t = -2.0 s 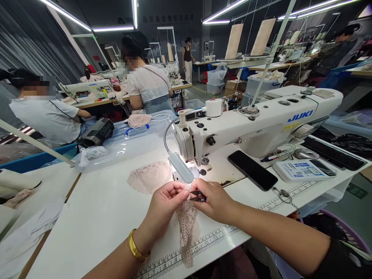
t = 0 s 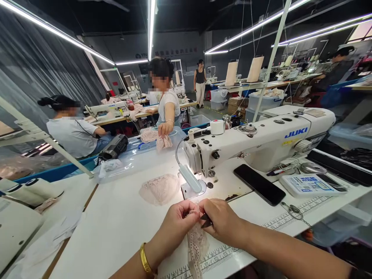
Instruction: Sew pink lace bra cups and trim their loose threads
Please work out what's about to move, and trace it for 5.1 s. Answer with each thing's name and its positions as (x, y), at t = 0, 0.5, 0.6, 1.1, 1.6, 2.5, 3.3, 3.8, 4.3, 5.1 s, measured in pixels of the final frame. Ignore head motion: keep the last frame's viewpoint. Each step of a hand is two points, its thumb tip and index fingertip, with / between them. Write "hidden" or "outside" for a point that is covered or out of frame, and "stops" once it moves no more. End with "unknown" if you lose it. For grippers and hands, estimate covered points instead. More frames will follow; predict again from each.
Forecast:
pink lace bra cup: (196, 242) (194, 231) (195, 230) (197, 235) (197, 234) (197, 233) (198, 231) (199, 232) (203, 217) (199, 216)
black thread snips: (205, 220) (212, 202) (211, 205) (208, 210) (208, 210) (208, 208) (210, 205) (210, 198) (215, 191) (215, 190)
left hand: (203, 214)/(198, 221) (197, 202)/(197, 207) (198, 202)/(196, 208) (201, 204)/(201, 210) (199, 203)/(199, 211) (197, 200)/(197, 210) (198, 204)/(197, 211) (200, 204)/(200, 211) (198, 205)/(198, 208) (195, 205)/(195, 208)
right hand: (204, 214)/(206, 213) (205, 201)/(207, 202) (204, 202)/(204, 203) (200, 210)/(204, 207) (201, 210)/(200, 205) (201, 208)/(205, 206) (204, 202)/(204, 199) (200, 200)/(206, 205) (207, 189)/(212, 196) (208, 189)/(212, 196)

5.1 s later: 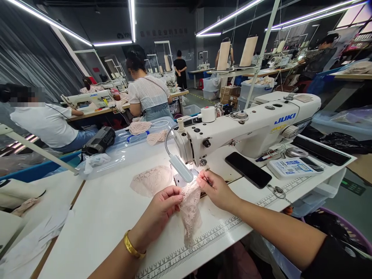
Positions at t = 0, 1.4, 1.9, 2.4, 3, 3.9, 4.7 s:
pink lace bra cup: (190, 205) (189, 210) (189, 210) (189, 212) stops
black thread snips: (206, 179) (203, 186) stops
left hand: (186, 195)/(186, 198) (189, 189)/(189, 194) (188, 188)/(189, 195) (190, 191)/(189, 198) stops
right hand: (198, 178)/(203, 185) (190, 190)/(191, 190) (191, 189)/(194, 191) (194, 191)/(196, 193) (198, 195)/(200, 194) (197, 185)/(200, 190) (197, 191)/(201, 193)

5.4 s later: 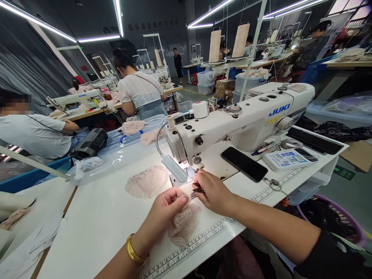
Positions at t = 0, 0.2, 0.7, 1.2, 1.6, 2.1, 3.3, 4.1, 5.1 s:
pink lace bra cup: (184, 221) (183, 222) (183, 230) (183, 218) (185, 218) (186, 217) (181, 212) (180, 208) (186, 204)
black thread snips: (197, 191) (197, 192) (198, 195) (203, 202) (207, 210) (207, 202) (207, 184) (201, 238) (200, 185)
left hand: (190, 196)/(184, 204) (193, 206)/(186, 206) (196, 218)/(193, 222) (176, 207)/(179, 207) (175, 208)/(184, 216) (179, 208)/(184, 211) (178, 193)/(177, 190) (174, 193)/(178, 188) (179, 190)/(176, 183)
right hand: (197, 189)/(198, 189) (197, 201)/(198, 204) (208, 197)/(205, 201) (195, 214)/(195, 215) (195, 214)/(190, 206) (194, 206)/(200, 210) (195, 190)/(201, 190) (191, 233)/(186, 227) (188, 192)/(188, 188)

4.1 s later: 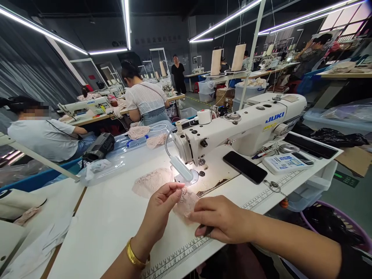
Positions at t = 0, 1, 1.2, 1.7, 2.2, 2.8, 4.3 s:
pink lace bra cup: (187, 204) (192, 201) (192, 202) (191, 202) (191, 203) (193, 200) (190, 201)
black thread snips: (207, 230) (205, 184) (205, 184) (203, 188) (204, 188) (206, 183) (201, 195)
right hand: (197, 226)/(193, 221) (194, 191)/(193, 187) (195, 190)/(194, 186) (194, 193)/(193, 189) (194, 192)/(193, 189) (199, 184)/(196, 185) (194, 197)/(194, 198)

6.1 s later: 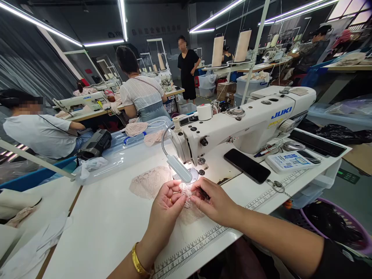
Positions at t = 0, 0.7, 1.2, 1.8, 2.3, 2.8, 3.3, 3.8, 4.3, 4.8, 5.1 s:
pink lace bra cup: (188, 205) (188, 207) (188, 205) (193, 205) (193, 204) (192, 205) (191, 206) (192, 208) (201, 227) (195, 221) (192, 216)
black thread snips: (203, 195) (202, 195) (204, 193) (204, 182) (205, 180) (203, 192) (205, 193) (206, 192) (203, 192) (201, 192) (203, 187)
left hand: (187, 194)/(181, 183) (187, 193)/(182, 184) (186, 191)/(182, 184) (186, 193)/(187, 199) (185, 190)/(185, 193) (185, 194)/(187, 194) (190, 197)/(187, 194) (191, 201)/(189, 195) (200, 213)/(192, 219) (191, 202)/(188, 205) (185, 192)/(182, 203)
right hand: (194, 198)/(193, 195) (194, 198)/(195, 198) (193, 199)/(196, 197) (196, 185)/(201, 192) (196, 183)/(201, 190) (195, 194)/(190, 194) (196, 194)/(196, 198) (197, 193)/(200, 197) (199, 208)/(201, 210) (189, 204)/(191, 201) (191, 198)/(197, 197)

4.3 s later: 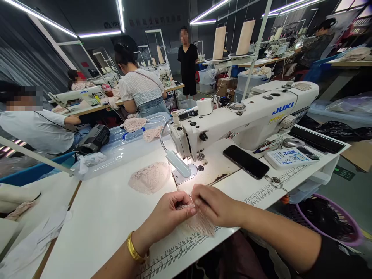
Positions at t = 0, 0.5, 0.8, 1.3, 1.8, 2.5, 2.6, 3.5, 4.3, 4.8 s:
pink lace bra cup: (199, 221) (193, 215) (191, 210) (191, 210) (190, 210) (189, 201) stops
left hand: (198, 208)/(190, 213) (190, 197)/(186, 199) (184, 187)/(181, 197) (185, 189)/(182, 198) (182, 190)/(184, 190) (184, 187)/(182, 180) (185, 187)/(182, 180) (187, 187)/(183, 180) (189, 190)/(185, 182) (189, 190)/(185, 181)
right hand: (198, 202)/(199, 204) (187, 199)/(190, 196) (189, 193)/(196, 192) (191, 190)/(196, 190) (191, 196)/(192, 195) (193, 186)/(197, 192) (193, 186)/(196, 190) (192, 187)/(196, 191) (196, 187)/(199, 191) (192, 191)/(192, 191)

